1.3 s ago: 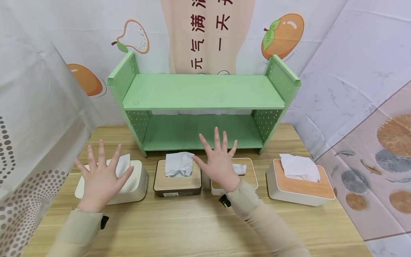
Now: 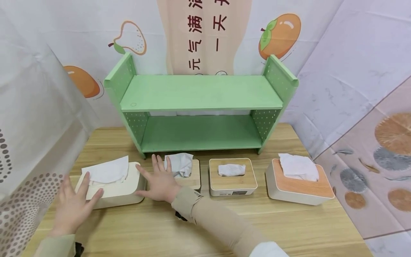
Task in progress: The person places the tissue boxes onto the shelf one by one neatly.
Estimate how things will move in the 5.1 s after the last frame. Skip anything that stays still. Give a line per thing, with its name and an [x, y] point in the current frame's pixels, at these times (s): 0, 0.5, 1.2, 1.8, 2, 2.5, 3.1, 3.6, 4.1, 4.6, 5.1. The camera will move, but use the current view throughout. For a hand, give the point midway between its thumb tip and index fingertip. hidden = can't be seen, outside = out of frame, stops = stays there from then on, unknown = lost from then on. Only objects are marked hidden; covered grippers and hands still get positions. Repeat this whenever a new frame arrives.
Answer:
cream tissue box: [111, 185] [111, 185] [111, 184] [110, 184] [110, 183] [109, 180] [110, 167] [124, 153] [147, 131] [172, 107] [179, 97]
left hand: [88, 183] [88, 184] [88, 186] [87, 190] [88, 191] [86, 187] [85, 180] [97, 166] [115, 149] [141, 120] [151, 106]
right hand: [131, 179] [125, 185] [120, 187] [118, 188] [119, 188] [118, 183] [123, 171] [138, 159] [161, 138] [187, 115] [194, 101]

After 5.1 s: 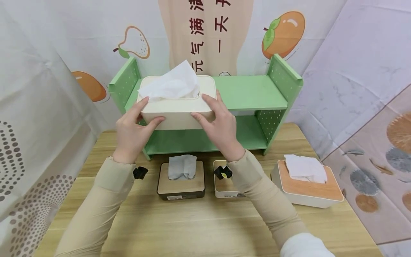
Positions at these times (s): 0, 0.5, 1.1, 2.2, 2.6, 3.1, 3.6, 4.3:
cream tissue box: [177, 101] [175, 95] [173, 90] [169, 82] [168, 80] stops
left hand: [153, 109] [151, 99] [150, 87] [147, 75] [146, 73] [146, 71] [145, 70] [140, 75]
right hand: [195, 104] [192, 94] [188, 84] [183, 73] [182, 72] [184, 72] [184, 70] [191, 73]

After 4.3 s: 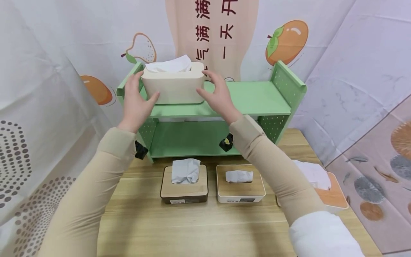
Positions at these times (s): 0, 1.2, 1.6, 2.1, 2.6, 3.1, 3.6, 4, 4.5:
left hand: [147, 80] [172, 145] [171, 155] [164, 165] [169, 177] [172, 184] stops
right hand: [197, 78] [197, 152] [197, 163] [194, 172] [189, 182] [189, 186] stops

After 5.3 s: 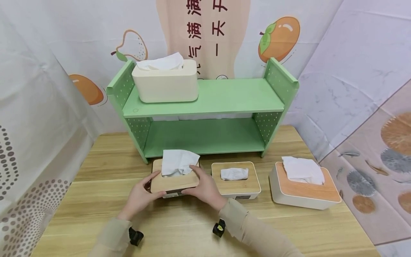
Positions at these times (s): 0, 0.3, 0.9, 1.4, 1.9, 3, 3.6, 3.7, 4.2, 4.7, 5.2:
black tissue box with wooden lid: [175, 177] [176, 172] [184, 163] [194, 153] [210, 142] [233, 110] [234, 106] [234, 106] [234, 101] [236, 93] [237, 88]
left hand: [161, 183] [158, 180] [161, 174] [170, 164] [183, 154] [204, 119] [207, 112] [207, 110] [208, 102] [213, 92] [214, 86]
right hand: [183, 180] [185, 174] [194, 166] [207, 157] [225, 146] [251, 114] [251, 108] [252, 107] [254, 99] [256, 91] [256, 85]

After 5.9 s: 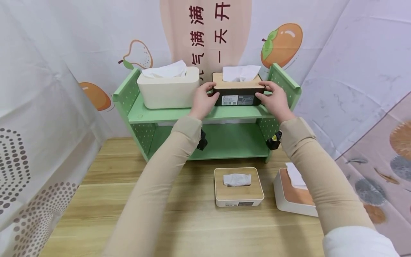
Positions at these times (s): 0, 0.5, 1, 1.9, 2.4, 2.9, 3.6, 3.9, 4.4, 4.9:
left hand: [217, 86] [217, 85] [216, 83] [216, 103] [212, 125] [211, 147] [218, 169] [223, 181] [223, 188] [223, 188]
right hand: [257, 87] [259, 84] [260, 82] [261, 104] [257, 126] [255, 149] [251, 169] [250, 178] [247, 185] [248, 186]

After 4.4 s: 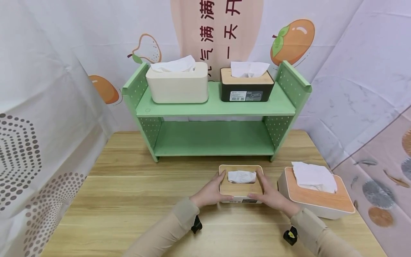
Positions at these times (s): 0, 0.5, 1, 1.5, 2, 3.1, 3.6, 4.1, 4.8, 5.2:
white tissue box with bamboo lid: [241, 183] [242, 184] [242, 184] [240, 184] [236, 174] [199, 154] [191, 154] [187, 153] [184, 146] [183, 143]
left hand: [228, 185] [228, 185] [228, 185] [227, 185] [221, 177] [182, 159] [174, 159] [169, 157] [167, 151] [168, 146]
right hand: [252, 182] [253, 184] [252, 185] [251, 184] [246, 175] [208, 154] [200, 153] [196, 153] [193, 147] [192, 144]

